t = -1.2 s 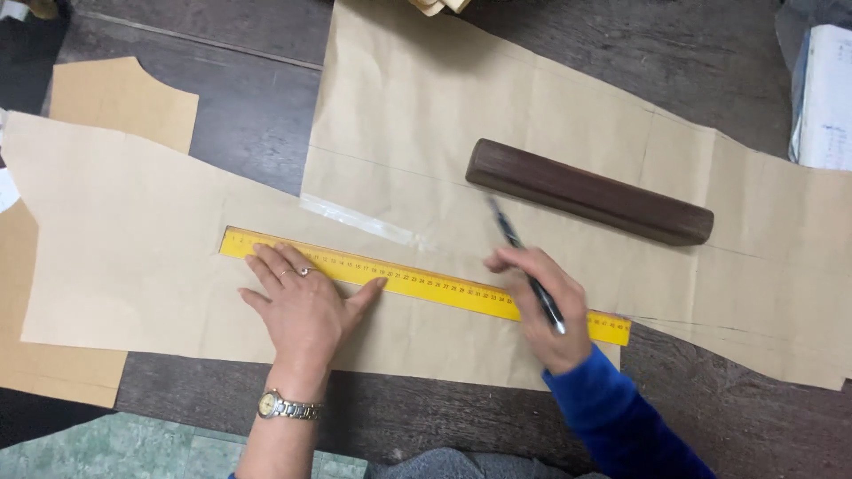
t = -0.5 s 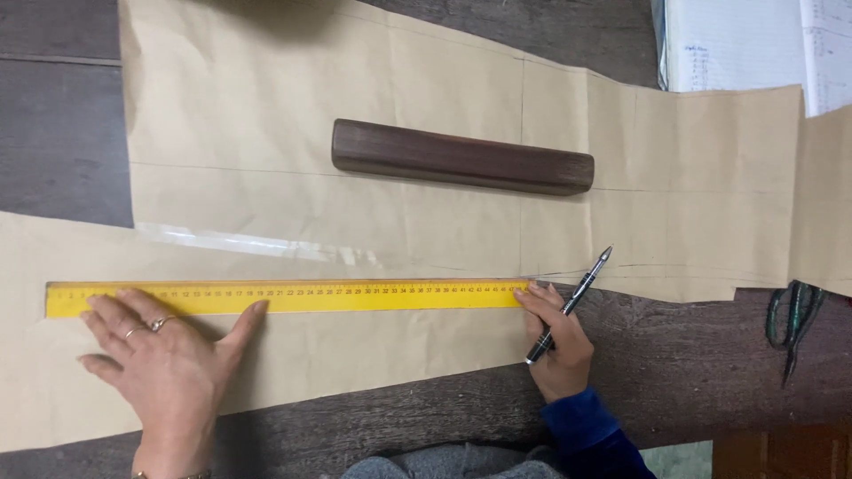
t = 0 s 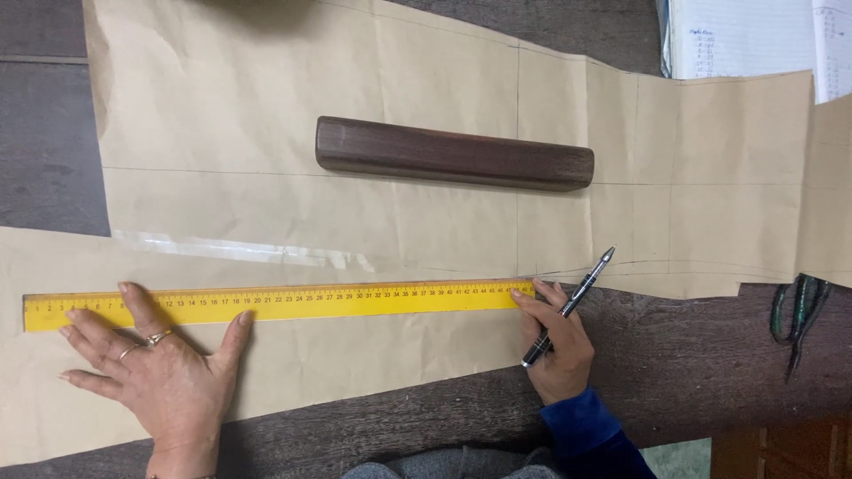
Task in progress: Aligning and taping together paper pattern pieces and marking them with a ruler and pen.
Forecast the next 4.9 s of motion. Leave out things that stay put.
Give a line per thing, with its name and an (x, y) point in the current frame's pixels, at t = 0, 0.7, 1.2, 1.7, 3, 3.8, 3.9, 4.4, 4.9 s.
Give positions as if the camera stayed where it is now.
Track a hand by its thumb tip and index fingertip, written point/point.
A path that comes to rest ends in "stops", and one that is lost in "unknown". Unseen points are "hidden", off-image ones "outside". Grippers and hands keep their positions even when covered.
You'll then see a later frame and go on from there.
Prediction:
yellow ruler: (281, 303) (302, 304) (304, 302) (302, 306) (287, 307) (287, 305) (288, 306) (298, 327) (306, 347)
black pen: (568, 307) (570, 308) (571, 307) (253, 285) (401, 281) (649, 323) (647, 324) (659, 325) (683, 322)
left hand: (250, 318)/(118, 282) (250, 320)/(115, 288) (252, 315)/(94, 304) (261, 318)/(106, 308) (262, 316)/(106, 310) (278, 324)/(209, 285) (313, 322)/(277, 291) (323, 332)/(326, 315) (359, 344)/(342, 323)
right hand: (523, 315)/(522, 303) (522, 315)/(521, 304) (526, 312)/(524, 305) (232, 285)/(211, 275) (382, 292)/(372, 280) (635, 317)/(616, 302) (634, 320)/(615, 304) (645, 318)/(627, 297) (666, 326)/(649, 304)

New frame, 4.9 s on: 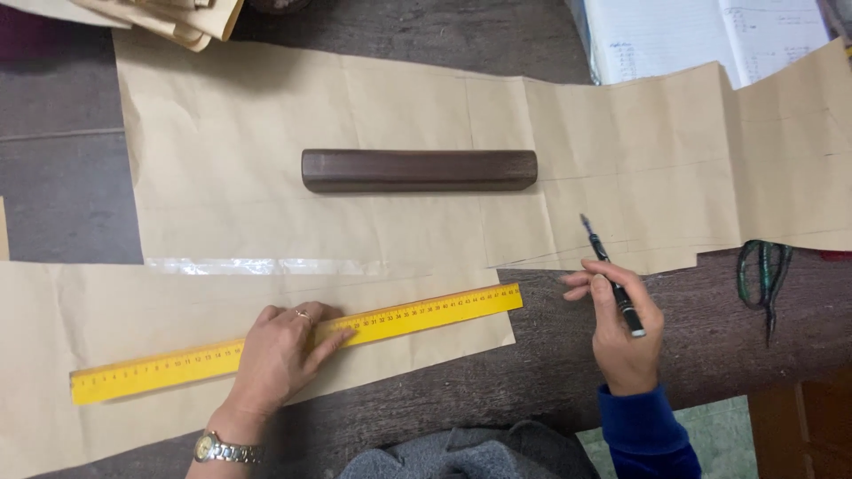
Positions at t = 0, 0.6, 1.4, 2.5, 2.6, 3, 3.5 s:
yellow ruler: (306, 339) (367, 307) (351, 310) (341, 308) (339, 308) stops
black pen: (611, 274) (597, 272) (577, 274) (583, 275) (578, 274) (564, 274) (557, 275)
left hand: (351, 333)/(336, 318) (408, 321)/(405, 285) (200, 353)/(183, 325) (173, 349)/(124, 334) (173, 347)/(124, 334) (177, 350)/(158, 327) (164, 350)/(152, 329)
right hand: (597, 279)/(584, 265) (565, 285)/(569, 264) (531, 294)/(547, 269) (539, 285)/(552, 278) (536, 286)/(547, 284) (533, 290)/(536, 282) (531, 289)/(531, 286)

